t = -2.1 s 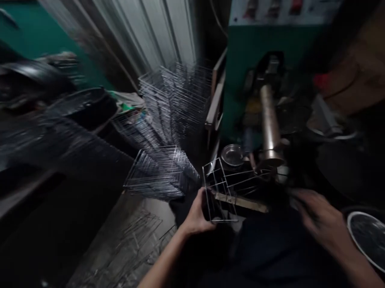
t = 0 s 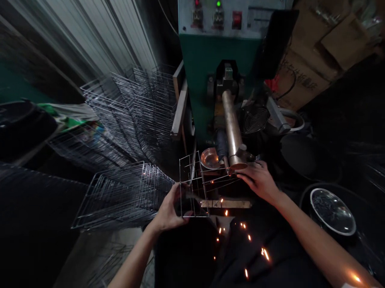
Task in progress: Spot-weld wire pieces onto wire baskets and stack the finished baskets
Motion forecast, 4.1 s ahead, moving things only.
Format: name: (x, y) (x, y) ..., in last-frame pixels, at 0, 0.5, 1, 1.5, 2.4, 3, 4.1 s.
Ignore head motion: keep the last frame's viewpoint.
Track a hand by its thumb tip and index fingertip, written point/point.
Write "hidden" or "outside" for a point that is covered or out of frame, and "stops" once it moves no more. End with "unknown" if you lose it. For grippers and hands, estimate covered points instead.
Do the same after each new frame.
wire basket with arched handle: (195, 185) (191, 193) (187, 202) (178, 220) (173, 187) (169, 176) (170, 165)
small metal piece: hidden hidden (336, 210) (230, 202) (231, 181) (239, 177) (243, 183)
right hand: (245, 174)/(240, 172) (322, 199)/(336, 216) (325, 203)/(328, 203) (240, 207)/(228, 201) (240, 187)/(227, 183) (245, 183)/(234, 178) (250, 195)/(241, 189)

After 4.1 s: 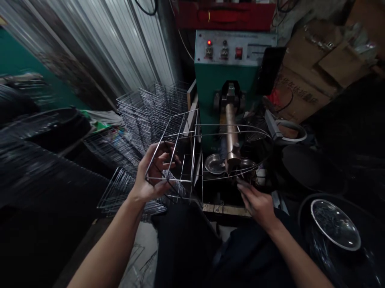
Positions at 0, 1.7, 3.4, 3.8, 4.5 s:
rectangular wire basket: hidden (133, 188) (225, 210) (213, 199) (212, 188)
U-shaped wire piece: hidden hidden outside (290, 183) (238, 182)
left hand: (174, 178)/(170, 146) (151, 196)/(149, 168) (216, 237)/(209, 202) (208, 233)/(200, 194) (208, 225)/(200, 184)

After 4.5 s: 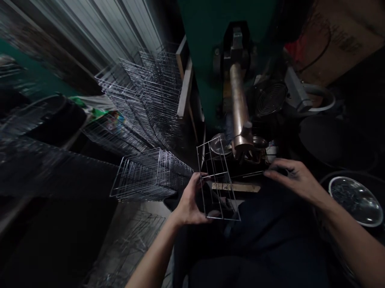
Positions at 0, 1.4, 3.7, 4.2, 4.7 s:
rectangular wire basket: (218, 180) (225, 164) (226, 162) (225, 167) (220, 182)
U-shaped wire piece: (250, 170) (242, 157) (249, 158) (246, 159) (240, 175)
left hand: (216, 214)/(204, 173) (222, 190)/(214, 159) (228, 191)/(216, 156) (226, 197)/(215, 161) (218, 209)/(209, 176)
right hand: (265, 172)/(270, 178) (251, 155)/(254, 159) unknown

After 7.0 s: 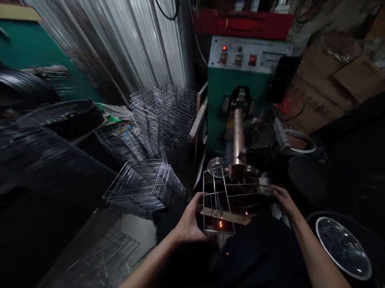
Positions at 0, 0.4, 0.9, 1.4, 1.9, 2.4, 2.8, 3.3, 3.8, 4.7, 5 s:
rectangular wire basket: (218, 202) (212, 209) (221, 212) (221, 197) (223, 195) (223, 191) (223, 191) (222, 185) (223, 181) outside (227, 285)
U-shaped wire piece: (244, 194) (238, 216) (236, 205) (237, 192) (239, 187) (239, 186) (241, 188) (238, 183) (238, 180) (231, 193) (230, 188)
U-shaped wire piece: (247, 186) (241, 209) (239, 196) (240, 185) (241, 181) (241, 180) (243, 181) (239, 178) (239, 175) (233, 183) (231, 181)
right hand: (271, 190)/(269, 193) (259, 218)/(257, 212) (259, 194)/(257, 196) (250, 179)/(255, 186) (251, 176)/(256, 183) (256, 176)/(259, 179) (260, 183)/(263, 189) (252, 175)/(258, 182) (252, 172)/(259, 179) (251, 193)/(243, 189) (245, 188)/(239, 185)

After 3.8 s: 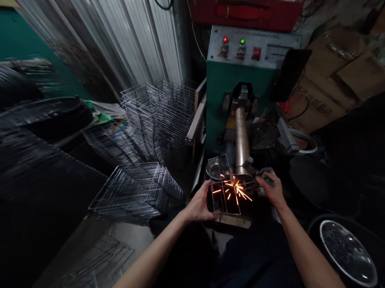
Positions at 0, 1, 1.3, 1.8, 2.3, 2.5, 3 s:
rectangular wire basket: (224, 186) outside outside outside outside outside outside
U-shaped wire piece: (241, 186) (233, 200) (232, 194) (233, 197) (234, 195) stops
U-shaped wire piece: (242, 180) (235, 189) (233, 186) stops
left hand: (217, 213)/(216, 182) (178, 258)/(182, 237) (221, 190)/(223, 187) stops
right hand: (256, 177)/(262, 183) (255, 200)/(246, 195) (248, 194)/(241, 190) (250, 193)/(244, 192) (249, 192)/(244, 193) (248, 191)/(244, 192) (248, 190)/(242, 190)

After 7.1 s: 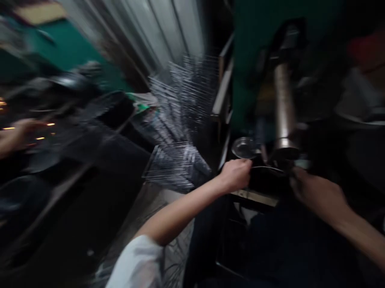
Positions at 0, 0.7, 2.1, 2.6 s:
rectangular wire basket: (258, 231) (277, 277) outside outside

